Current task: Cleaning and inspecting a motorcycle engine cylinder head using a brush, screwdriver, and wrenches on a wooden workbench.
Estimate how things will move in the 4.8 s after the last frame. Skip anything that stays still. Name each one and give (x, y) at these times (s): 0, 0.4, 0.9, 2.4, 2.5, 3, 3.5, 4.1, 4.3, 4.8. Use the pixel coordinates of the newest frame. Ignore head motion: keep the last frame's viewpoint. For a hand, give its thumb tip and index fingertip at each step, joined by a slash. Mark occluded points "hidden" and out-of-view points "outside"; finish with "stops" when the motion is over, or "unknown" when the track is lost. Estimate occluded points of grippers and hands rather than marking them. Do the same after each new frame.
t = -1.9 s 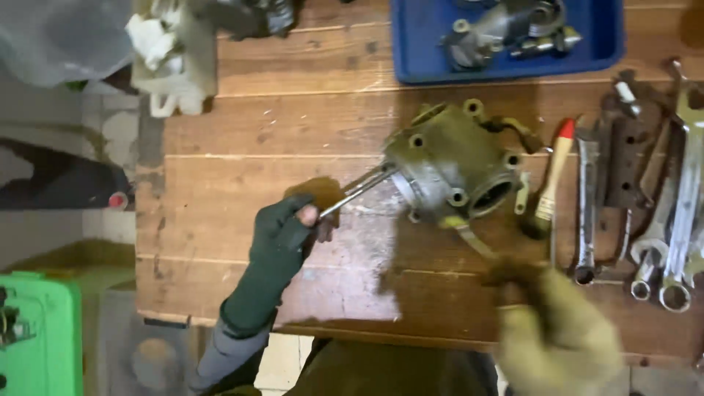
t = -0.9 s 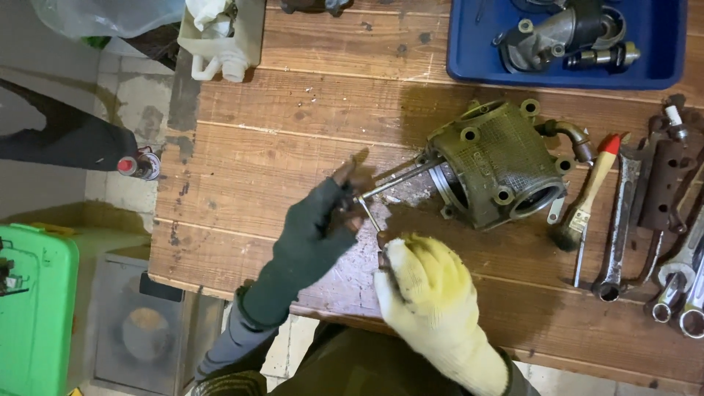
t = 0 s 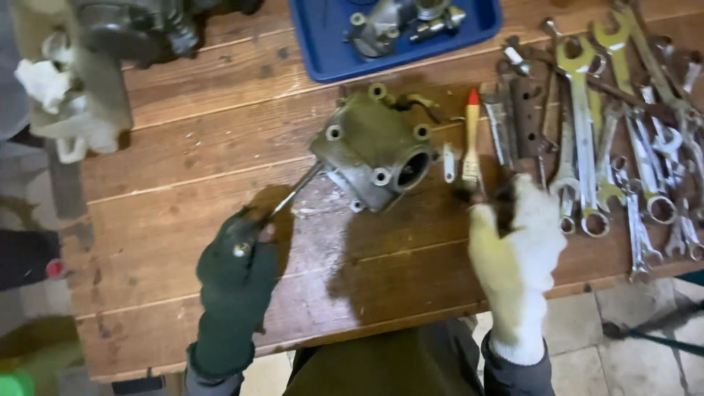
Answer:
long threaded bolt: (293, 192) (292, 193) (293, 195) (279, 204) (281, 204) (281, 207) (285, 204) (288, 206) (278, 219) (292, 207)
small combination wrench: (243, 249) (239, 251) (254, 245) (229, 224) (231, 225) (231, 227) (231, 234) (234, 237) (234, 240) (238, 242)
large combination wrench: (497, 134) (500, 144) (471, 161) (310, 225) (310, 223) (311, 217) (323, 210) (289, 254) (298, 232) (293, 244)
left hand: (267, 235)/(262, 215) (271, 234)/(262, 216) (264, 235)/(259, 207) (221, 230)/(242, 216) (225, 230)/(243, 223) (229, 231)/(240, 210) (232, 236)/(241, 232) (238, 242)/(243, 239) (234, 241)/(248, 234) (238, 241)/(250, 237)
right hand: (486, 208)/(522, 177) (502, 196)/(524, 177) (480, 253)/(473, 215) (351, 267)/(349, 225) (343, 268)/(344, 227) (347, 270)/(353, 227) (353, 268)/(359, 222) (338, 293)/(328, 254) (345, 282)/(324, 259) (343, 288)/(330, 248)

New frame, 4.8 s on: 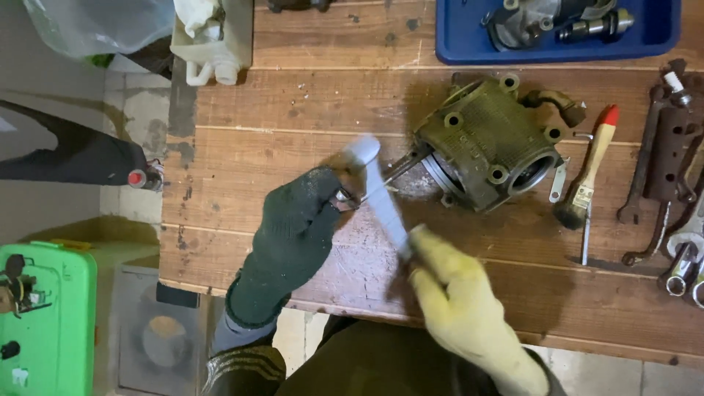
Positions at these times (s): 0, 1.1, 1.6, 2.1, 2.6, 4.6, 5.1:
long threaded bolt: (389, 179) (386, 182) (374, 192) (383, 225) (383, 225) (418, 197) (525, 166)
short steel rocker shaft: hidden hidden hidden (426, 187) (426, 187) (433, 183) (528, 17)
small combination wrench: (343, 198) (334, 201) (332, 211) (331, 201) (358, 170) (341, 179) hidden
large combination wrench: (387, 216) (383, 216) (403, 204) (412, 206) (588, 236) (637, 238) (637, 238)
left hand: (343, 197)/(355, 196) (340, 199)/(349, 202) (334, 206)/(347, 205) (331, 202)/(339, 203) (345, 181)/(353, 170) (413, 210)/(405, 198) (504, 84)/(488, 74)
right hand: (418, 273)/(412, 230) (419, 268)/(416, 227) (419, 269)/(417, 228) (439, 274)/(445, 233) (570, 288)/(586, 270) outside (549, 261)/(512, 186)

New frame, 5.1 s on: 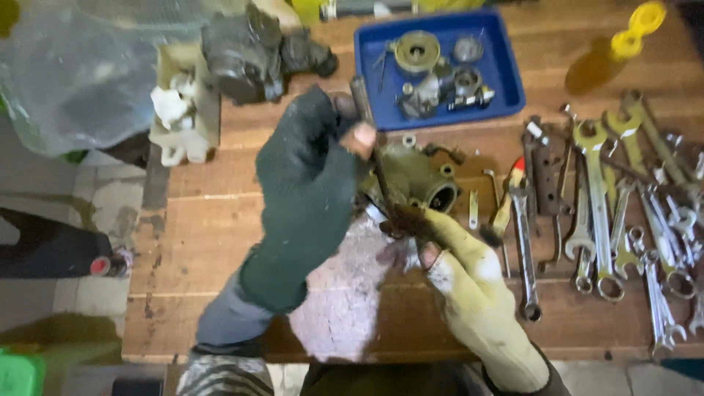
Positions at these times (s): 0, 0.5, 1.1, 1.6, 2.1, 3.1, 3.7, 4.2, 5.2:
long threaded bolt: (380, 174) (390, 93) (458, 54) (449, 70) (454, 63) (459, 74) (456, 66) (456, 69) (453, 71)
short steel rocker shaft: (361, 99) (321, 27) (359, 40) (352, 41) (360, 44) (365, 48) (358, 42) stops
left hand: (360, 132)/(354, 128) (321, 51)/outside (351, 41)/(360, 38) (348, 41)/(356, 31) (356, 45)/(363, 29) (359, 56)/(362, 40) (353, 47)/(358, 33) (352, 42)/(362, 35) (351, 43)/(364, 38)
right hand: (435, 247)/(415, 206) (464, 167)/(454, 147) (566, 74)/(577, 57) (537, 106)/(506, 106) (539, 98)/(518, 83) (547, 115)/(530, 98) (542, 93)/(512, 107) (529, 107)/(505, 94) (537, 119)/(512, 98)

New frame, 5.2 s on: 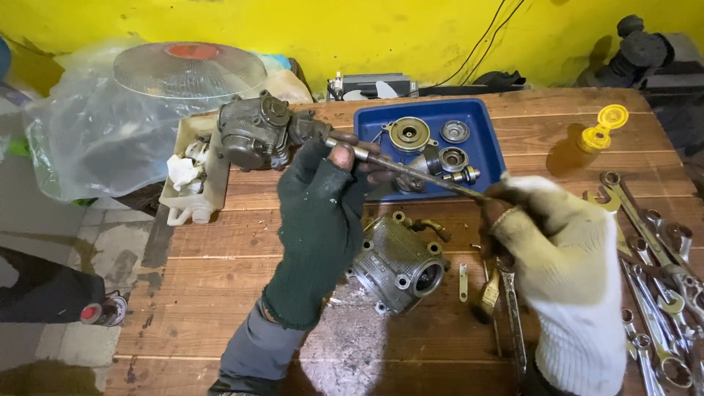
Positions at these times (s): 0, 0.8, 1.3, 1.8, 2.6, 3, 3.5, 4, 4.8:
long threaded bolt: (429, 178) (429, 175) (437, 174) (437, 175) (446, 175) (445, 173) (441, 177) (577, 199) (592, 208)
short steel rocker shaft: (348, 148) (347, 148) (354, 148) (349, 149) (360, 155) (357, 153) (352, 152) hidden hidden
left hand: (342, 151)/(354, 146) (342, 152)/(354, 143) (350, 152)/(359, 144) (346, 151)/(355, 146) (360, 161)/(365, 145) (351, 160)/(358, 142) (348, 154)/(355, 150) (384, 159)/(390, 162) (392, 181)/(392, 180)
right hand: (507, 216)/(485, 196) (497, 204)/(480, 181) (506, 200)/(496, 182) (514, 197)/(487, 196) (524, 184)/(513, 188) (521, 178)/(511, 183) (524, 189)/(521, 180) outside/(687, 195) outside

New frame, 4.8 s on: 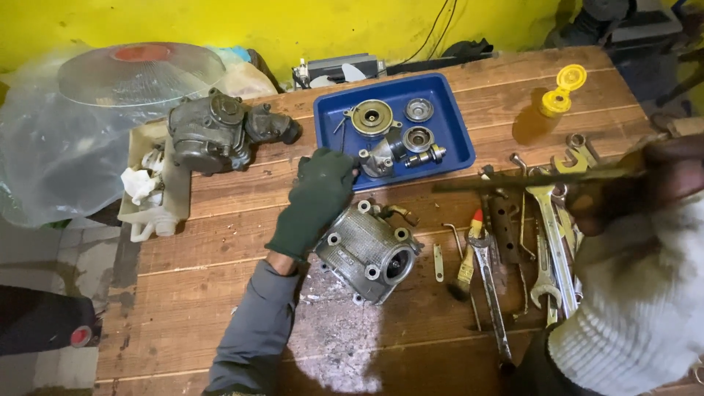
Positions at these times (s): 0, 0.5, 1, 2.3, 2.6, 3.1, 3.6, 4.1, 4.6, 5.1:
long threaded bolt: (539, 180) (556, 170) (556, 189) (534, 213) (535, 216) (533, 212) (526, 214) (526, 212) (523, 208) (513, 228)
left hand: (354, 170)/(356, 168) (376, 201)/(384, 184) (378, 238)/(384, 211) (366, 229)/(371, 217) stops
right hand: (669, 179)/(648, 150) outside/(651, 173) outside/(626, 203) (654, 204)/(617, 193) (633, 226)/(636, 190) (632, 198)/(601, 193) (606, 221)/(577, 208) (605, 241)/(577, 207) (619, 236)/(605, 210) (603, 213)/(640, 188)

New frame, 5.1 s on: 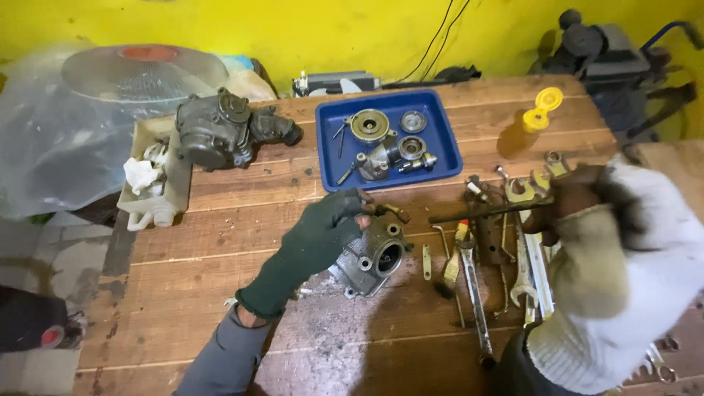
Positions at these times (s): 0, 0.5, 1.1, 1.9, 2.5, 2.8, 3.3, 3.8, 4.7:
engine cylinder head: (366, 250) (366, 250) (366, 248) (357, 253) (357, 253) (358, 243) (356, 240) (355, 239) (352, 224)
long threaded bolt: (500, 210) (500, 209) (518, 218) (521, 220) (520, 220) (520, 223) (520, 222) (506, 222) (385, 199)
left hand: (365, 220)/(371, 210) (365, 219)/(375, 210) (350, 285)/(374, 212) (376, 289)/(354, 217) (355, 291)/(358, 232) (356, 258)/(359, 207) (357, 231)/(360, 197) (354, 204)/(362, 212) (343, 184)/(364, 192)
right hand: (573, 196)/(602, 173) (580, 188)/(602, 171) (589, 200)/(568, 203) (588, 216)/(585, 198) (576, 206)/(563, 220) (588, 206)/(584, 199) (590, 218)/(586, 197) (570, 239)/(555, 219) (406, 182)/(402, 188)

